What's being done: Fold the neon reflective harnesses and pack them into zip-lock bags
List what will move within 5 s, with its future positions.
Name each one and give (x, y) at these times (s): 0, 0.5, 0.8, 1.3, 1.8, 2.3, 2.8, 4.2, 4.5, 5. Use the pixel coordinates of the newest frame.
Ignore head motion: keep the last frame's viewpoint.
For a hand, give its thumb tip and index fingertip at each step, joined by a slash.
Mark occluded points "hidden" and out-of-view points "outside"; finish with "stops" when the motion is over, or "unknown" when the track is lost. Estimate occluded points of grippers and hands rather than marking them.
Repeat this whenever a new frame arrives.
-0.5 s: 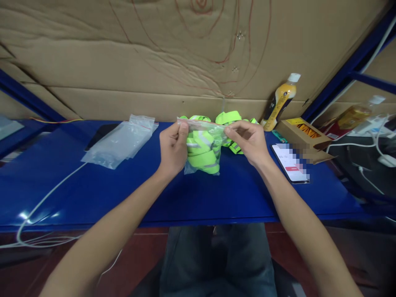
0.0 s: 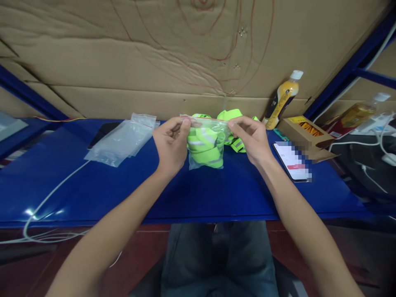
clear zip-lock bag containing a neon harness: (206, 144) (207, 145) (208, 147) (209, 149) (208, 150) (210, 151) (213, 153) (209, 145) (202, 147) (161, 136)
left hand: (193, 117)/(196, 125) (201, 121)/(197, 125) (207, 128)/(204, 126) (206, 129)/(204, 130) (206, 128)/(205, 128) (206, 130)/(204, 131) (217, 139)/(211, 137) (215, 141)/(214, 129) (215, 140)/(211, 129) (165, 115)/(150, 116)
right hand: (225, 124)/(226, 128) (220, 127)/(221, 132) (216, 131)/(218, 133) (214, 133)/(214, 133) (214, 132)/(214, 132) (212, 133)/(214, 133) (210, 135)/(216, 139) (231, 122)/(227, 127) (202, 143)/(225, 152) (207, 146)/(208, 146)

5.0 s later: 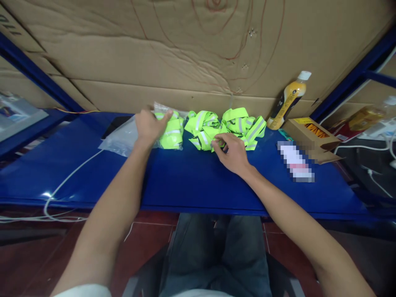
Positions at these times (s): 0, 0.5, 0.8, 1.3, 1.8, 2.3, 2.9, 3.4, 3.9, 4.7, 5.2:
clear zip-lock bag containing a neon harness: (170, 130) (179, 130) (182, 128) (175, 117) stops
neon reflective harness with black buckle: (204, 129) (204, 129) (202, 127) (228, 69) (221, 86) (223, 94) (231, 87) (222, 100) (215, 101) (216, 96) (219, 90)
left hand: (174, 110)/(159, 111) (184, 123)/(183, 117) (187, 119)/(183, 107) (224, 68)/(223, 72) (223, 90)/(218, 87) (219, 60)/(222, 77) (233, 100)/(230, 81) (219, 100)/(223, 94) (212, 48)/(207, 57) (222, 92)/(221, 66) (222, 85)/(221, 69)
right hand: (212, 141)/(213, 141) (203, 156)/(208, 131) (208, 134)/(211, 129) (228, 53)/(230, 69) (228, 88)/(237, 82) (222, 83)/(228, 73) (241, 38)/(237, 50) (221, 89)/(224, 80) unknown

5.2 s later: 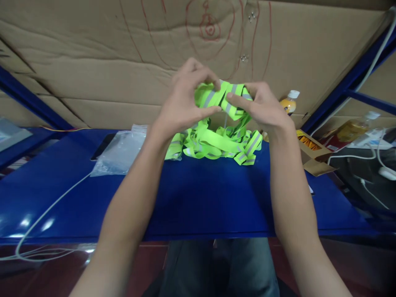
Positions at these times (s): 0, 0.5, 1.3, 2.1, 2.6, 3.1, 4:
neon reflective harness with black buckle: (218, 117) (223, 106) (213, 136) (225, 111) (229, 99) (217, 111) (221, 132)
right hand: (220, 93)/(227, 103) (246, 85)/(242, 81) (230, 106)/(212, 99) (261, 81)/(272, 84) (265, 63)/(241, 31) (248, 81)/(233, 58) (225, 119)/(226, 97)

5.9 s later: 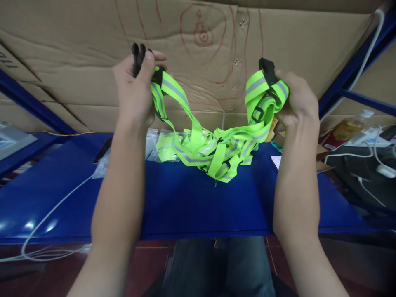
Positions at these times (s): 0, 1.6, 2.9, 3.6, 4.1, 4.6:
neon reflective harness with black buckle: (217, 142) (202, 173) (210, 153) (210, 149) (211, 144) (207, 147)
left hand: (154, 54)/(161, 60) (34, 75)/(56, 66) (203, 110)/(216, 102) (211, 116)/(220, 57) (218, 115)/(219, 91) (218, 106)/(211, 123)

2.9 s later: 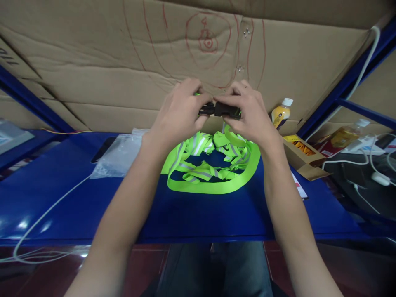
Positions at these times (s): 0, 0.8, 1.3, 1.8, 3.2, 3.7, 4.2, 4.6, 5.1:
neon reflective harness with black buckle: (212, 157) (212, 154) (213, 149) (209, 152) (214, 147) (208, 140) (209, 132) (208, 121) (214, 135)
left hand: (206, 115)/(219, 107) (214, 121)/(225, 66) (221, 121)/(222, 97) (222, 113)/(214, 128) unknown
right hand: (222, 115)/(208, 108) (211, 123)/(210, 103) (222, 120)/(228, 117) (214, 136)/(220, 131) (226, 114)/(222, 119) (214, 121)/(213, 108) (228, 104)/(214, 99) (219, 114)/(217, 101) (218, 119)/(218, 117)

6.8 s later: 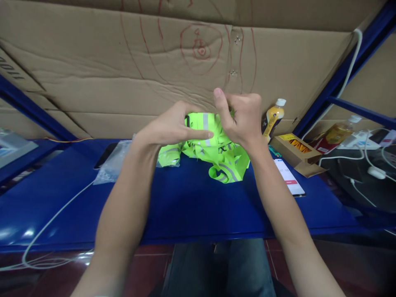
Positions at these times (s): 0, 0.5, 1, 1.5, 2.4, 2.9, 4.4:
neon reflective harness with black buckle: (213, 140) (213, 142) (210, 143) (210, 131) (214, 132) (203, 123) (211, 119)
left hand: (214, 139)/(209, 128) (212, 142)/(203, 134) (217, 136)/(202, 129) (202, 92)/(211, 114) (219, 137)/(217, 116) (207, 119)/(200, 119) unknown
right hand: (209, 90)/(229, 121) (213, 70)/(229, 106) (207, 145)/(212, 137) (212, 122)/(204, 118) (210, 137)/(214, 131) (210, 130)/(196, 111) (204, 137)/(209, 120)

